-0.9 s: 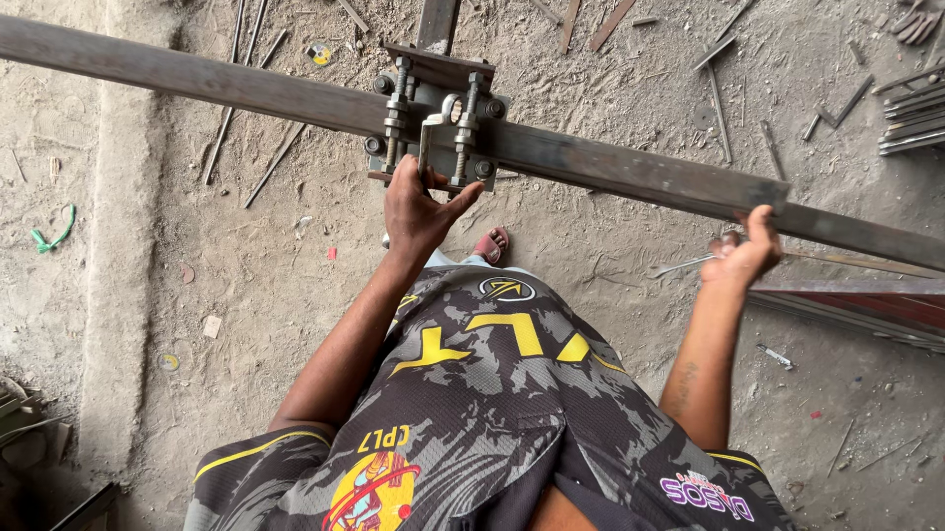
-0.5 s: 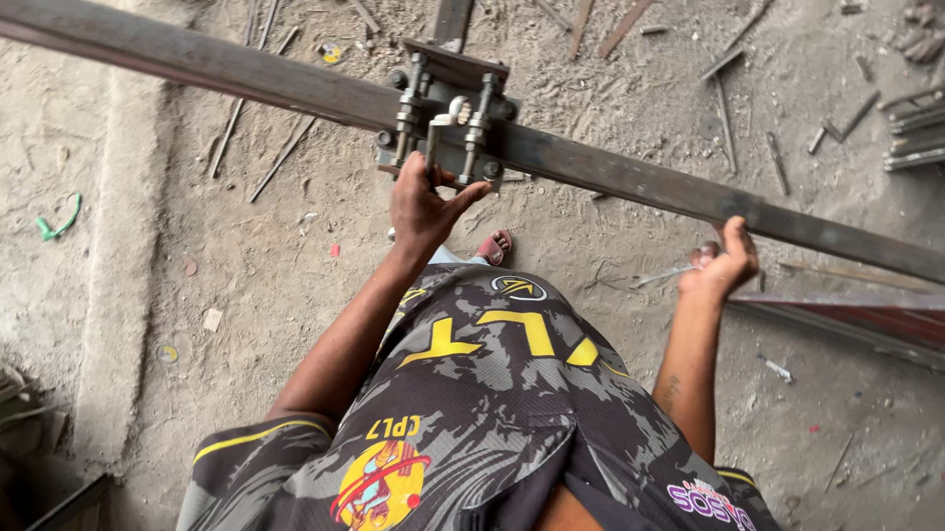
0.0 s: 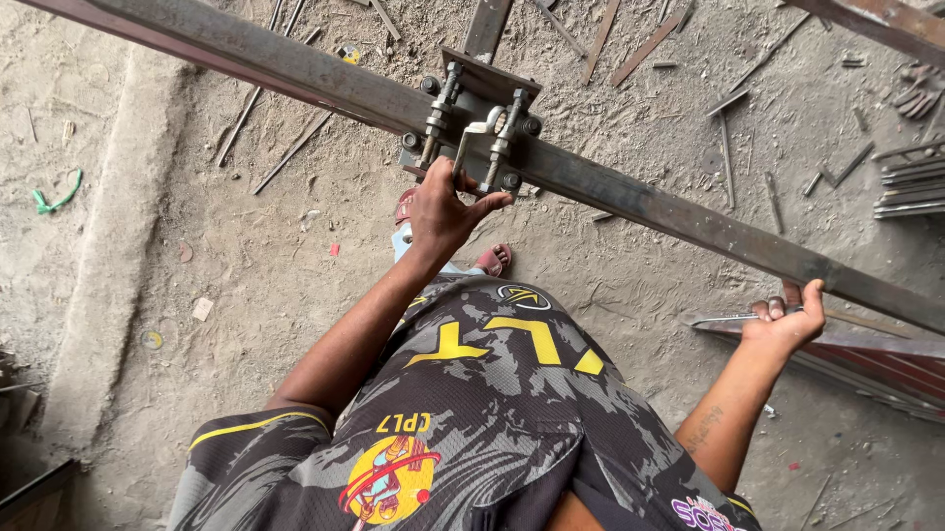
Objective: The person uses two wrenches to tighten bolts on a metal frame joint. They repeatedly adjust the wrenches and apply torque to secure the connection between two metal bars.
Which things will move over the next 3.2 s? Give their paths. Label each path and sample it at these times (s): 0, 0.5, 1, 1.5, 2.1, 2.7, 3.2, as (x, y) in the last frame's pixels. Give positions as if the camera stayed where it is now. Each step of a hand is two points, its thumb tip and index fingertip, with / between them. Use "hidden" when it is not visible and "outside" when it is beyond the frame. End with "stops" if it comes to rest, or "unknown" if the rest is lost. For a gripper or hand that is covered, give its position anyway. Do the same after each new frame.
dark square steel tube: (465, 130) (375, 98) (345, 90) (424, 114) (333, 84) (393, 99) (471, 113)
metal wrench with bent head: (467, 143) (469, 141) (466, 141) (460, 142) (422, 154) (421, 149) (293, 169)
slim silver spanner: (737, 317) (670, 296) (648, 282) (708, 297) (634, 279) (692, 295) (735, 311)
left hand: (509, 204)/(464, 189) (511, 203)/(465, 189) (510, 202)/(464, 188) (502, 199)/(461, 181) (469, 194)/(434, 178) (466, 193)/(434, 176) (362, 199)/(334, 194)
right hand: (825, 281)/(806, 279) (727, 239)/(722, 247) (697, 226)/(694, 230) (785, 254)/(770, 256) (686, 220)/(683, 224) (761, 245)/(754, 250) (837, 267)/(814, 272)

